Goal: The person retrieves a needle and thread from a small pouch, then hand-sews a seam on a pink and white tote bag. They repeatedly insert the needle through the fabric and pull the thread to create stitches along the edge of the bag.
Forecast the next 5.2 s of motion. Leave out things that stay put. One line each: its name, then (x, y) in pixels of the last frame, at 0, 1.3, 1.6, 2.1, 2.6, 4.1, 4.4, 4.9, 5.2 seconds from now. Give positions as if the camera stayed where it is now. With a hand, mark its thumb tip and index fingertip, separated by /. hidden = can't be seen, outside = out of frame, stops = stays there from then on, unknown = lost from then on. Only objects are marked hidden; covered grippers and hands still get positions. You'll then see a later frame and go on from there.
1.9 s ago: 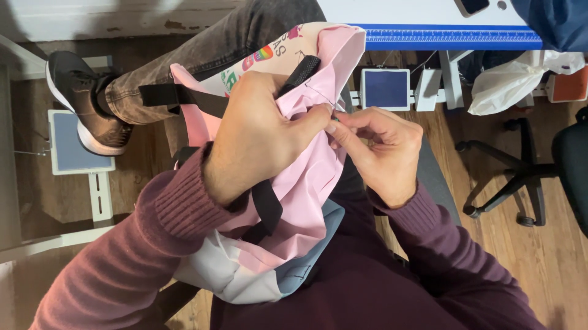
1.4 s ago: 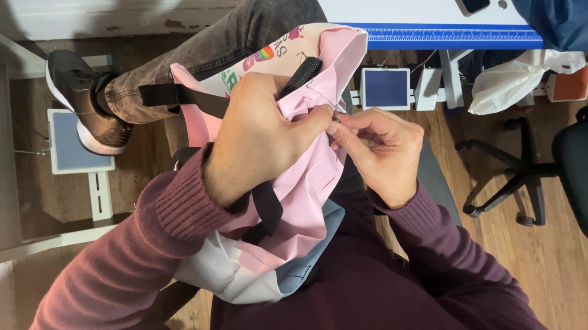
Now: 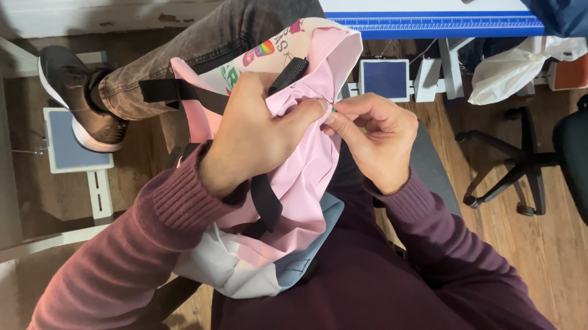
pink and white tote bag: (287, 174) (287, 173) (287, 175) (287, 182) (286, 185) (287, 187) (287, 190) stops
green seam ripper: (334, 109) hidden hidden (375, 121) hidden (403, 88) (396, 110) (387, 117) (382, 121)
left hand: (320, 105)/(318, 86) (322, 104)/(320, 85) (321, 107)/(313, 98) (321, 109)/(306, 102) (329, 115)/(310, 109) (330, 121)/(317, 114) (330, 122)/(314, 119) (329, 122)/(315, 109) (331, 123)/(314, 120)
right hand: (331, 116)/(337, 112) (348, 109)/(355, 105) (343, 105)/(345, 102) (342, 104)/(345, 105) (413, 78)/(424, 78) (384, 102)/(395, 79) (375, 110)/(393, 103) (365, 115)/(365, 97) (367, 123)/(385, 119)

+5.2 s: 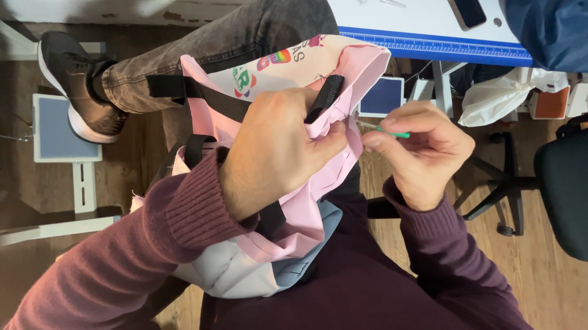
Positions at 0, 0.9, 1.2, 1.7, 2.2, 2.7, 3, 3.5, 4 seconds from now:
pink and white tote bag: (296, 194) (285, 184) (282, 182) (282, 184) (286, 184) (294, 194) (291, 184) (290, 171) (292, 144)
green seam ripper: (390, 132) (376, 145) (378, 151) (372, 142) (401, 126) (400, 137) (406, 120) (406, 108) (392, 72)
left hand: (345, 129)/(328, 125) (343, 137)/(324, 130) (345, 138)/(323, 132) (347, 137)/(325, 136) (340, 135)/(319, 132) (338, 135)/(320, 127) (341, 128)/(329, 117) (343, 121)/(332, 95) (348, 65)/(362, 55)
right hand: (375, 132)/(394, 130) (354, 133)/(372, 125) (347, 140)/(368, 131) (350, 133)/(368, 125) (393, 109)/(396, 123) (358, 125)/(387, 143) (358, 122)/(391, 138) (363, 114)/(398, 123) (357, 88)/(372, 87)

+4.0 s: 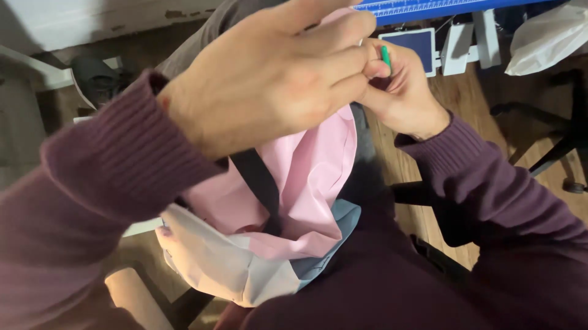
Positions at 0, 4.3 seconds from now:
green seam ripper: (386, 59) (329, 62)
right hand: (347, 84)/(364, 81) (335, 42)/(337, 47)

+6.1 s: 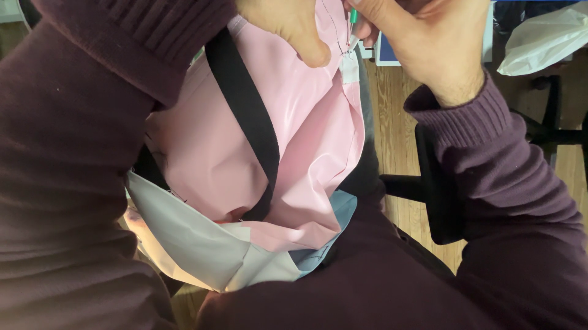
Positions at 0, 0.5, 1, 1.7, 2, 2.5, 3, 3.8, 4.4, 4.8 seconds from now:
pink and white tote bag: hidden hidden (276, 155) (260, 146) (259, 145) (255, 152) (256, 150) (256, 152) stops
green seam ripper: (354, 20) (401, 12) (386, 23) (370, 34) (368, 32) (364, 29) (360, 26) (386, 56) (375, 52) (396, 48)
right hand: outside outside (355, 79)/(362, 84) (355, 46)/(346, 45) outside/(414, 4) (364, 43)/(351, 40) (378, 5)/(371, 14) (348, 59)/(364, 67) (346, 65)/(344, 63) (456, 2)/(442, 43)

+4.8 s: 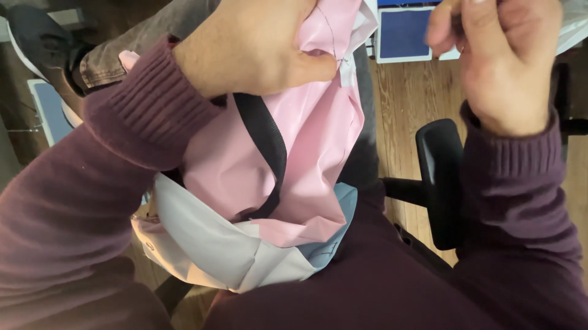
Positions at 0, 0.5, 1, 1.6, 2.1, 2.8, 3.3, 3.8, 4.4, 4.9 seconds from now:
pink and white tote bag: (266, 151) (270, 150) (277, 156) (284, 239) (276, 220) (284, 228) (280, 233) (281, 242) (282, 245) (286, 246)
green seam ripper: (397, 43) (425, 36) hidden hidden (389, 125) (503, 164) (362, 178) (344, 176) (341, 169) (346, 170)
left hand: (328, 57)/(325, 13) (322, 63)/(330, 13) (311, 99)/(278, 86) (335, 195)/(323, 171) (326, 177)/(321, 159) (339, 152)/(314, 142) (353, 147)/(316, 160) (346, 151)/(322, 170) (349, 165)/(329, 183) (355, 169)/(339, 171)
right hand: outside/(443, 36) outside/(413, 9) (351, 93)/(363, 96) (351, 158)/(363, 163) (355, 129)/(367, 130) (469, 154)/(467, 132) (357, 189)/(382, 191) (342, 184)/(359, 169) (339, 183)/(350, 167) (345, 181)/(356, 165)

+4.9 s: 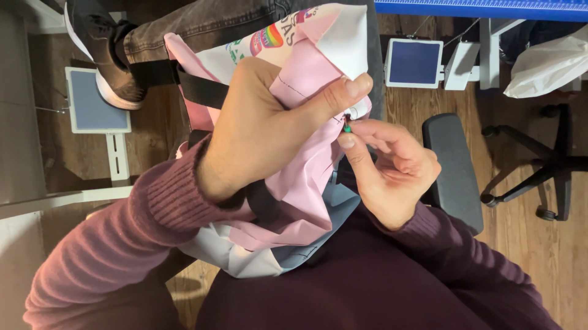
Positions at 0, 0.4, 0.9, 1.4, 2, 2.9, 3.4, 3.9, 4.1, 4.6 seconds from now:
pink and white tote bag: (289, 163) (294, 164) (301, 167) (293, 175) (290, 170) (288, 179) (286, 181) stops
green seam ripper: (347, 128) (347, 130) (350, 137) (346, 141) (342, 146) (346, 145) (347, 147) (349, 145) stops
left hand: (355, 87)/(342, 99) (356, 97)/(341, 112) (360, 112)/(349, 119) (357, 129)/(348, 131) (341, 112)/(325, 135) (352, 124)/(347, 121) (351, 121)/(341, 131) (350, 119)/(336, 144) (347, 119)/(339, 144) (347, 119)/(334, 138)
right hand: (346, 140)/(357, 124) (347, 139)/(355, 125) (350, 139)/(354, 127) (351, 143)/(356, 132) (342, 149)/(348, 134) (346, 149)/(352, 138) (350, 153)/(354, 146) (348, 152)/(359, 137) (347, 153)/(358, 138) (348, 146)/(355, 135)

